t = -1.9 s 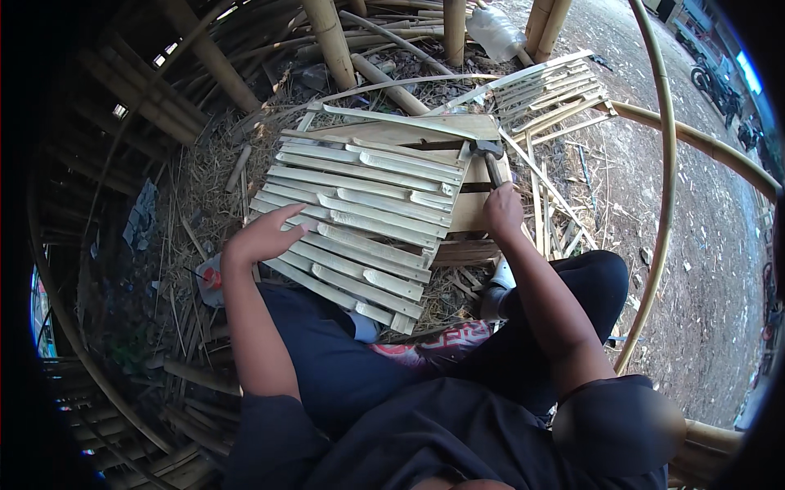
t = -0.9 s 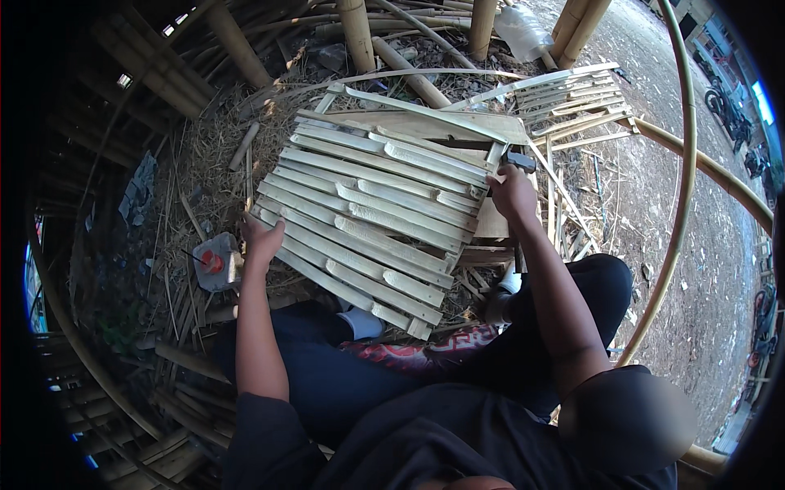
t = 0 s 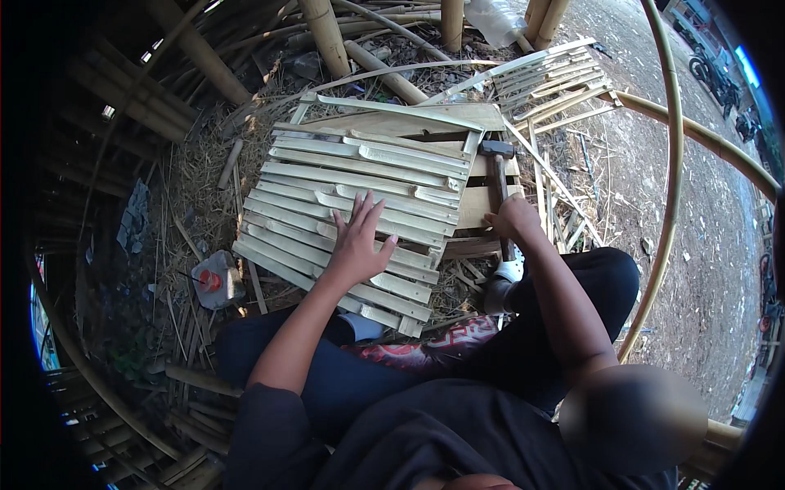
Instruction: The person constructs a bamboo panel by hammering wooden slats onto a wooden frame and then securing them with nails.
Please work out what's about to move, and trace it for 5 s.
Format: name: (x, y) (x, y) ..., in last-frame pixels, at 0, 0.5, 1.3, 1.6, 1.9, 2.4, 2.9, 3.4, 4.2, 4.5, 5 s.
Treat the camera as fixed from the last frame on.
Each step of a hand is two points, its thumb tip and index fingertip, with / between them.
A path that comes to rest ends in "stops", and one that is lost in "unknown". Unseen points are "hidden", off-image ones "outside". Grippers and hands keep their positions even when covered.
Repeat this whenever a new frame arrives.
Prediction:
hammer with wooden handle: (500, 190) (500, 190) (500, 190) (500, 190) (500, 190) (499, 181) (509, 185) (480, 197) (492, 190) (495, 183) (496, 183)
left hand: (391, 240)/(381, 201) (434, 263)/(435, 212) (425, 263)/(424, 216) (435, 256)/(437, 207) (430, 254)/(434, 204) (428, 268)/(434, 224) (434, 273)/(441, 233) stops
right hand: (485, 213)/(509, 209) (478, 217)/(496, 215) (443, 168)/(447, 184) (453, 160)/(457, 169) (444, 156)/(450, 166) (491, 212)/(497, 210) (509, 209)/(527, 231) (476, 217)/(489, 240) (489, 213)/(494, 240) (499, 207)/(498, 238) (497, 206)/(500, 235)

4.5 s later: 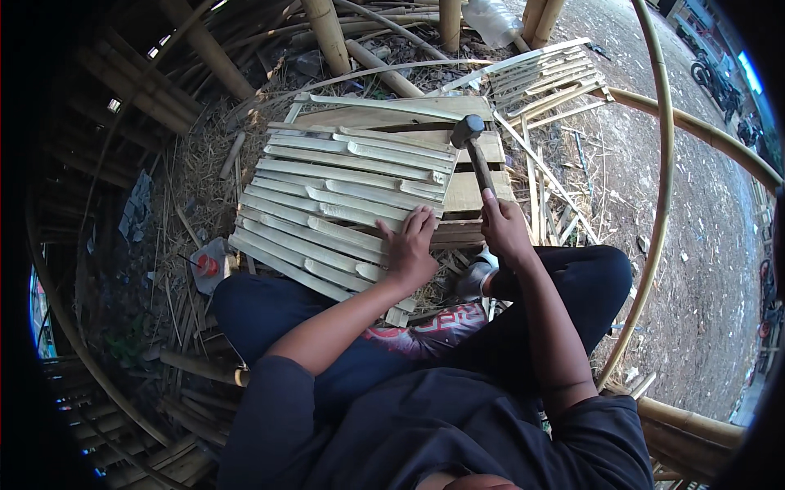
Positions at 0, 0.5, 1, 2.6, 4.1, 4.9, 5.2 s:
slatted bamboo panel: (346, 198) (346, 198) (346, 198) (349, 203) (341, 191) (303, 91) (321, 47)
hammer with wooden handle: (480, 164) (481, 164) (493, 152) (491, 185) stops
left hand: (424, 256)/(431, 217) (425, 256)/(432, 219) (423, 254)/(434, 219) (315, 195)/(291, 170) (238, 225)/(245, 236) (237, 185)/(241, 192) (275, 166)/(277, 169)
right hand: (486, 192)/(486, 222) (484, 190)/(488, 220) (495, 177)/(499, 207) (449, 190)/(453, 209) (430, 166)/(437, 179) (478, 17)/(488, 56) outside/(517, 21)

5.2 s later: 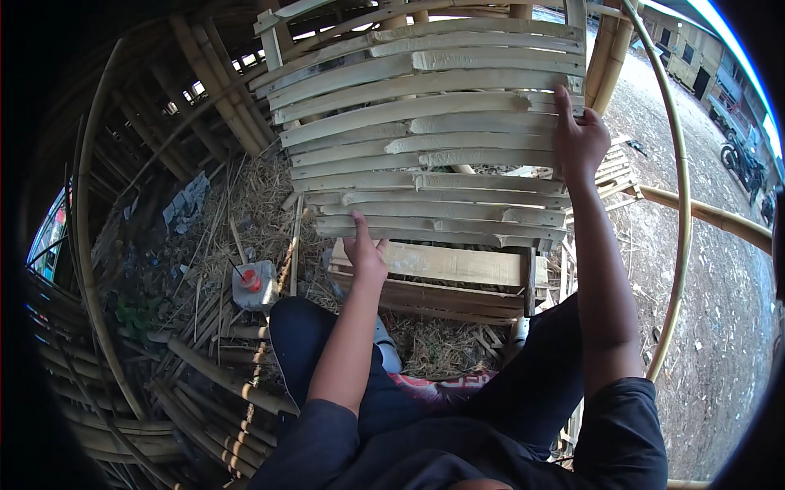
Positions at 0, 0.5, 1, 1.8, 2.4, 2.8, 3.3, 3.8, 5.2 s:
slatted bamboo panel: (429, 129) (460, 116) (433, 125) (431, 141) (432, 146) (374, 150) (374, 191) (393, 210) (412, 230)
left hand: (356, 212)/(353, 216) (427, 217)/(450, 224) (411, 230)/(411, 216) (315, 174)/(308, 163) (310, 178)/(303, 164) (285, 202)/(276, 193) (327, 261)/(318, 257) (397, 291)/(382, 299) (304, 278)/(279, 286)
right hand: (555, 90)/(569, 132) outside/(548, 24) (440, 18)/(483, 11) (422, 49)/(435, 7) (555, 157)/(559, 162) (492, 77)/(513, 101) (411, 79)/(438, 84) (397, 120)/(425, 128) (485, 300)/(492, 279)

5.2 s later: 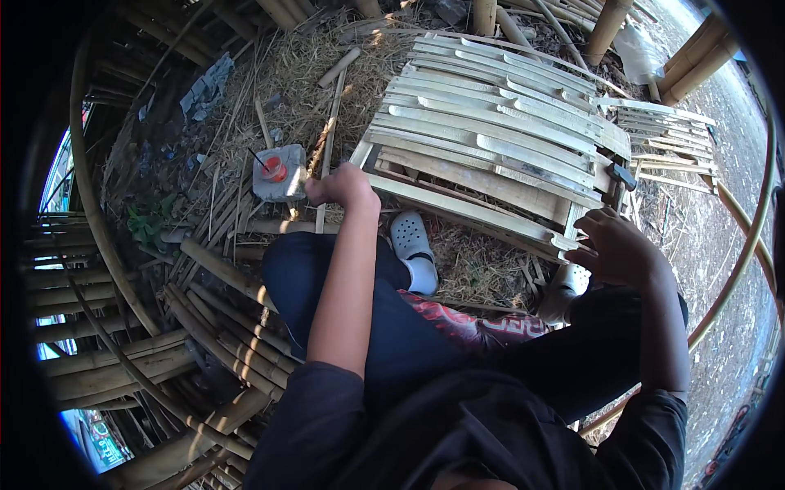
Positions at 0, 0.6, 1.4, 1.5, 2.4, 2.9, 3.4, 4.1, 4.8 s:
clear plastic bag of nails: hidden hidden hidden (349, 181) (531, 69) (547, 126) (528, 180) (536, 166) (553, 149)
left hand: (345, 172)/(311, 179) (390, 199)/(381, 191) (397, 187)/(396, 187) (362, 196)/(362, 196) (544, 139)/(548, 121) (553, 125)/(513, 89) (528, 164)/(520, 144) (514, 153)/(520, 118) (538, 181)/(549, 131)
right hand: (572, 257)/(582, 231) (563, 278)/(574, 257) (557, 257)/(573, 247) (549, 253)/(562, 242) (595, 163)/(566, 159) (558, 162)/(550, 158) (564, 116)/(566, 141) (579, 154)/(594, 133) (526, 161)/(520, 152)

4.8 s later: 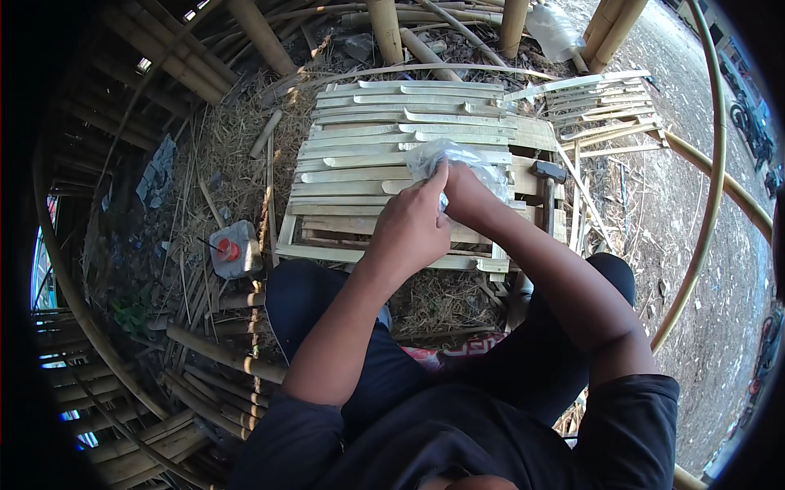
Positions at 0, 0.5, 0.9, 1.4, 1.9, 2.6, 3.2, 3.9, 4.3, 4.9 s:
clear plastic bag of nails: (459, 171) (453, 177) (456, 175) (448, 179) (436, 181) (427, 179) (213, 208) (309, 266) (267, 237) (254, 243)
left hand: (438, 218)/(439, 162) (451, 233)/(455, 183) (446, 231)/(451, 183) (435, 229)/(438, 178) (408, 220)/(410, 160) (389, 210)/(391, 148) (201, 217)/(173, 206) (287, 253)/(289, 246) (279, 252)/(278, 244) (279, 264)/(279, 253)
right hand: (434, 192)/(426, 186) (435, 186)/(434, 176) (434, 182)/(432, 164) (430, 187)/(424, 173) (461, 203)/(455, 199) (479, 148)/(477, 167) (485, 155)/(481, 169) (463, 166)/(463, 177) (469, 168)/(470, 180) (509, 151)/(501, 153)

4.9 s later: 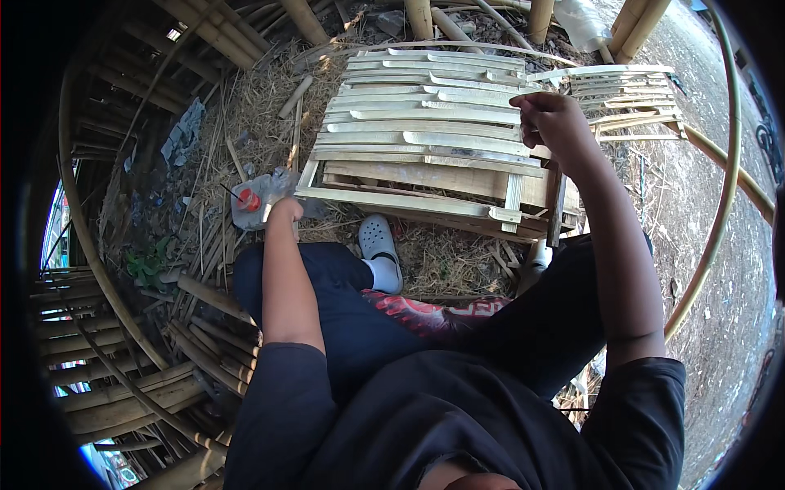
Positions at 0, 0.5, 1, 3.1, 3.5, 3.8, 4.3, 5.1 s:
hammer with wooden handle: (558, 200) (558, 200) (558, 200) (580, 160) (582, 164) (623, 128) (621, 175) (621, 154)
clear plastic bag of nails: (272, 194) (299, 160) hidden hidden hidden hidden hidden hidden
small metal nail: hidden (502, 156) (518, 181) (514, 163) (515, 163) (514, 165) (526, 164) (518, 159)
left hand: (295, 215)/(296, 207) (429, 153)/(432, 135) (509, 186)/(512, 178) (510, 165)/(512, 157) (509, 168)/(513, 156) (508, 171)/(513, 160) (528, 169)/(524, 160) (520, 163)/(515, 155)
right hand: (520, 104)/(513, 108) (503, 153)/(509, 146) (528, 155)/(531, 165) (553, 153)/(570, 177) (557, 158)/(570, 180) (602, 137)/(609, 156) (609, 179)/(618, 195) (620, 177)/(634, 198)

